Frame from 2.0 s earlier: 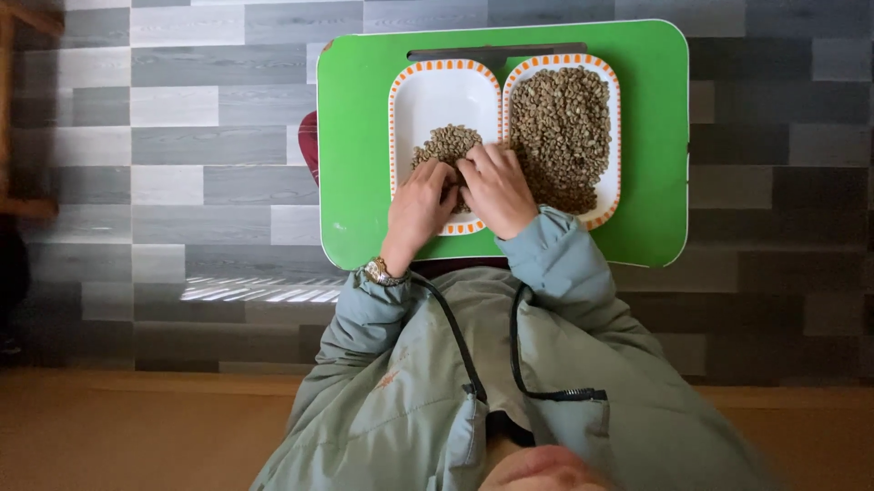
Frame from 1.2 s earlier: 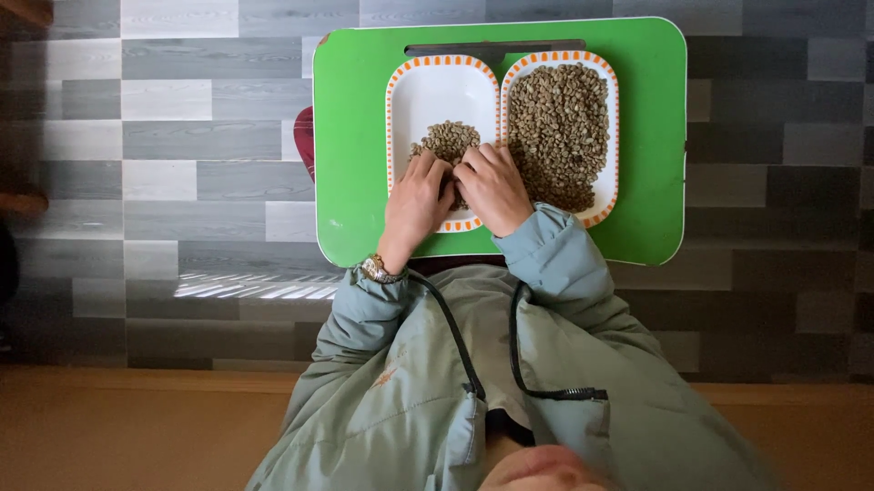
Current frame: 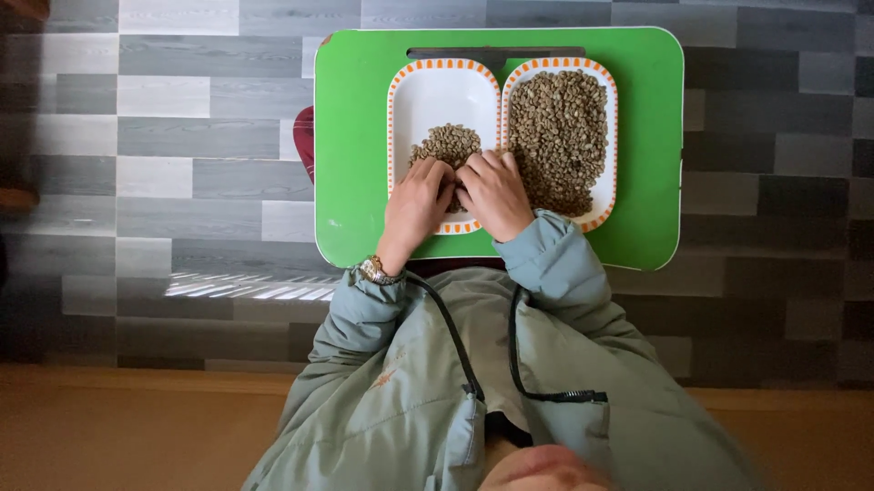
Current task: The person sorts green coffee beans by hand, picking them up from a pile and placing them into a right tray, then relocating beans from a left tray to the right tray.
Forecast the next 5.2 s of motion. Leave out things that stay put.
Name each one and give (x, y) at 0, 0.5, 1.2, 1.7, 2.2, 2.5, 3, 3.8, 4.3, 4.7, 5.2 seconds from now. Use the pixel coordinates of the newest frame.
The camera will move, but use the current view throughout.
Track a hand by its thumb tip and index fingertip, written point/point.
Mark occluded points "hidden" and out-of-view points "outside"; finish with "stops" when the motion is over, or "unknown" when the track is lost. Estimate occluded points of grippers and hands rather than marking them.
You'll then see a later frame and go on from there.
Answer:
right hand: (458, 190)/(464, 178) (459, 185)/(467, 181) (485, 171)/(485, 151) (458, 185)/(463, 172) (457, 178)/(462, 176) (513, 165)/(512, 161) (462, 188)/(462, 164) (452, 187)/(464, 179) (458, 184)/(462, 180) (527, 161)/(531, 161) (447, 180)/(461, 181)

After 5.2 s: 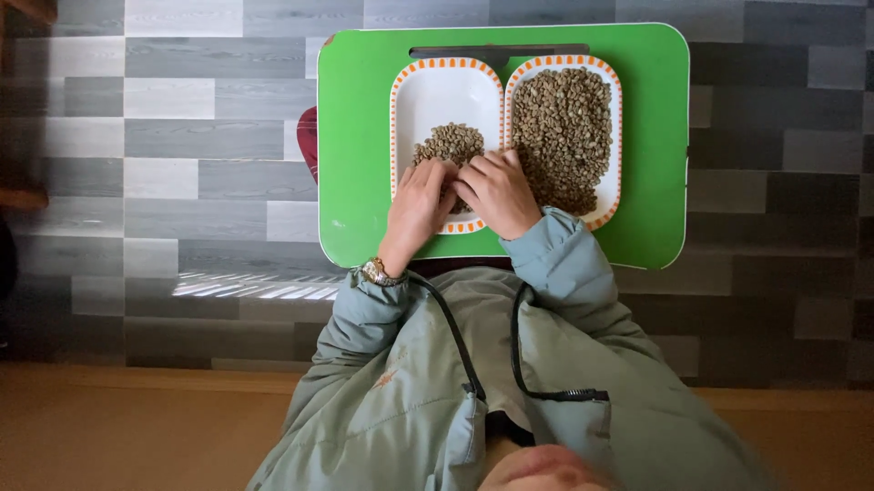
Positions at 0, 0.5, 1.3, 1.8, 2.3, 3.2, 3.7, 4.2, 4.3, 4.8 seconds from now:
left hand: (454, 191)/(455, 174) (462, 185)/(452, 169) (455, 190)/(448, 179) (454, 187)/(449, 180) (455, 184)/(448, 180) (456, 186)/(449, 179) (460, 186)/(451, 183) (445, 183)/(447, 154) (447, 184)/(448, 156) (452, 187)/(451, 178)
right hand: (448, 178)/(463, 180) (514, 170)/(518, 172) (464, 188)/(464, 170) (457, 182)/(465, 174) (462, 179)/(468, 175) (459, 176)/(467, 173) (456, 176)/(465, 178) (554, 160)/(558, 155) (532, 164)/(535, 156) (460, 187)/(461, 167)

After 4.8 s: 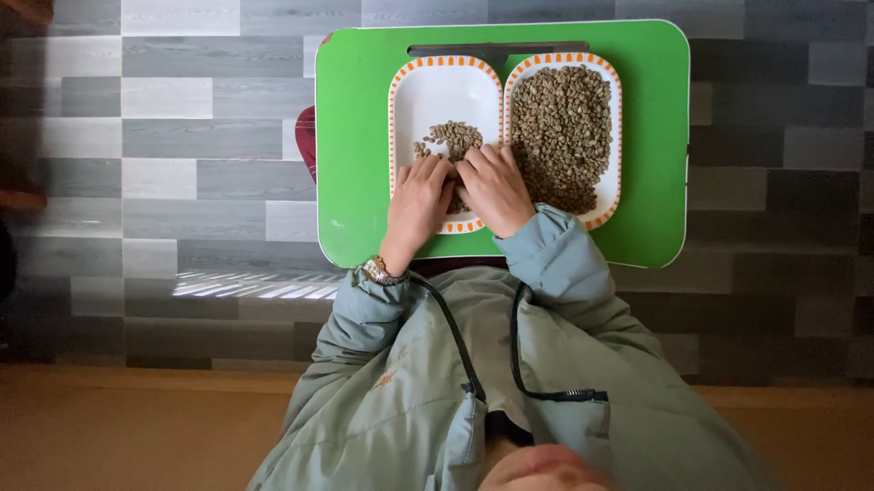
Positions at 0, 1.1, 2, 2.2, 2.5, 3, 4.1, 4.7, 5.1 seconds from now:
right hand: (461, 187)/(463, 167) (526, 169)/(527, 165) (464, 185)/(465, 175) (461, 187)/(468, 180) (509, 178)/(515, 175) (470, 187)/(468, 162) (458, 181)/(464, 176) (462, 185)/(467, 177) (463, 188)/(468, 181)

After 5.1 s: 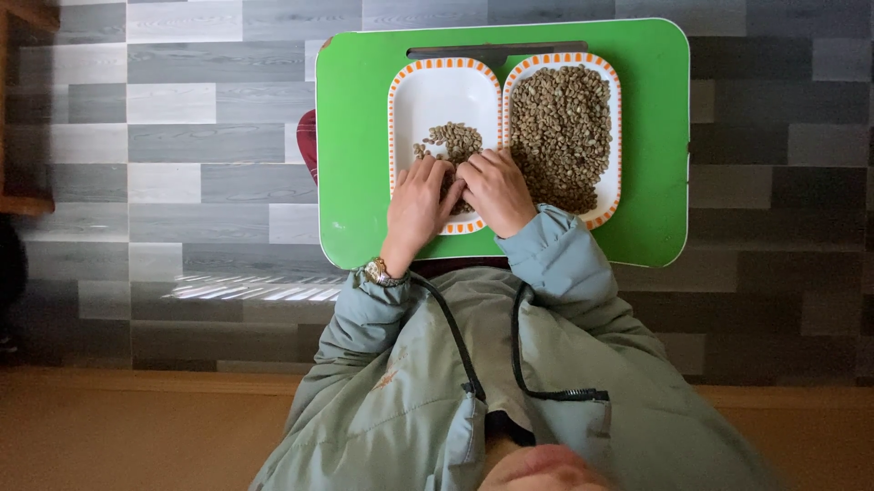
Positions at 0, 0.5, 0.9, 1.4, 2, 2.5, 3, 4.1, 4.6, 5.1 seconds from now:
left hand: (464, 184)/(450, 173) (466, 194)/(452, 174) (458, 192)/(453, 184) (459, 189)/(452, 182) (460, 184)/(451, 179) (462, 184)/(451, 178) (462, 186)/(451, 179) (450, 190)/(447, 149) (448, 189)/(451, 155) (452, 182)/(453, 162)
right hand: (462, 187)/(467, 180) (544, 162)/(553, 158) (473, 187)/(470, 161) (464, 182)/(468, 173) (461, 180)/(467, 176) (561, 159)/(560, 154) (566, 158)/(570, 151) (472, 184)/(456, 162) (468, 182)/(460, 175) (461, 181)/(456, 175)

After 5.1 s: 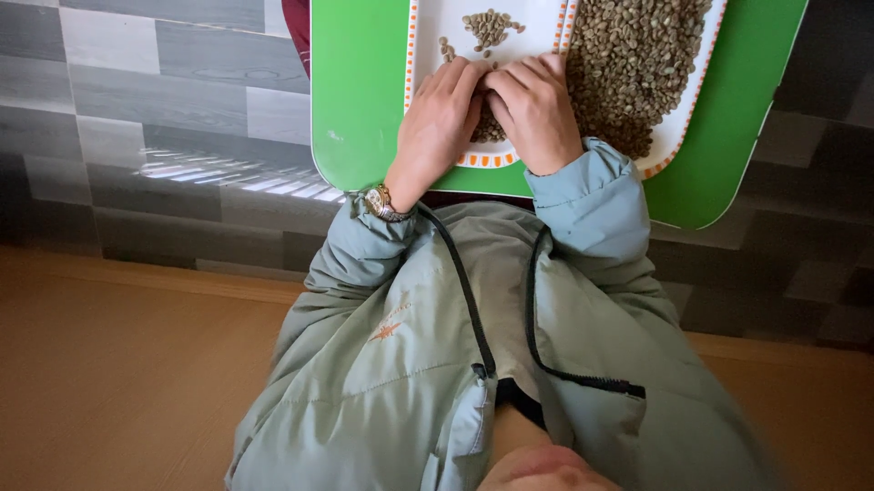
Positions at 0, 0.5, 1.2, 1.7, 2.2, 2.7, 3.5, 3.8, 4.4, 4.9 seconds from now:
small bunch of green coffee beans: (489, 27) (489, 27) (489, 27) (489, 27) (489, 27) (489, 27) (508, 25) hidden hidden hidden
left hand: (480, 93)/(487, 65) (481, 93)/(487, 67) (489, 95)/(489, 72) (486, 106)/(496, 71) (493, 106)/(493, 72) (495, 94)/(494, 60) (512, 27)/(516, 19) (519, 31)/(525, 18) (491, 23)/(498, 6) (473, 42)/(478, 42)
right hand: (491, 92)/(487, 83) (492, 92)/(491, 82) (586, 86)/(599, 72) (483, 99)/(492, 94) (539, 95)/(546, 103) (625, 104)/(634, 101) (629, 112)/(635, 112) (628, 113)/(636, 113) (614, 121)/(617, 120) (619, 117)/(624, 115)

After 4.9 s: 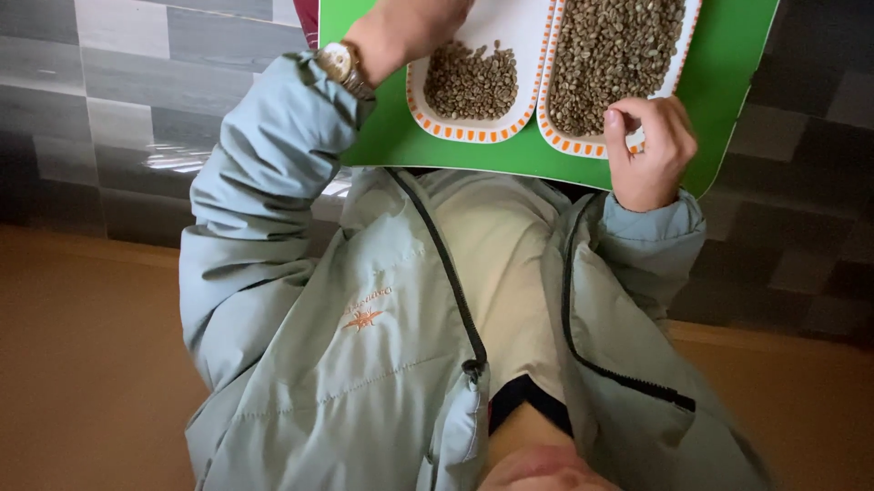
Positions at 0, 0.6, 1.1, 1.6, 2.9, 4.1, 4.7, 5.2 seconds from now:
left hand: (462, 24)/(467, 24) (496, 20)/(499, 15) (490, 35)/(489, 30) (452, 78)/(459, 55) (470, 82)/(479, 63) (491, 81)/(480, 84) (456, 86)/(459, 63) (447, 83)/(455, 67)
right hand: (612, 112)/(617, 111) (604, 117)/(608, 117) (597, 116)/(601, 115) (493, 77)/(491, 67) (518, 76)/(525, 73) (531, 94)/(538, 92) (599, 91)/(608, 86) (490, 87)/(498, 73)

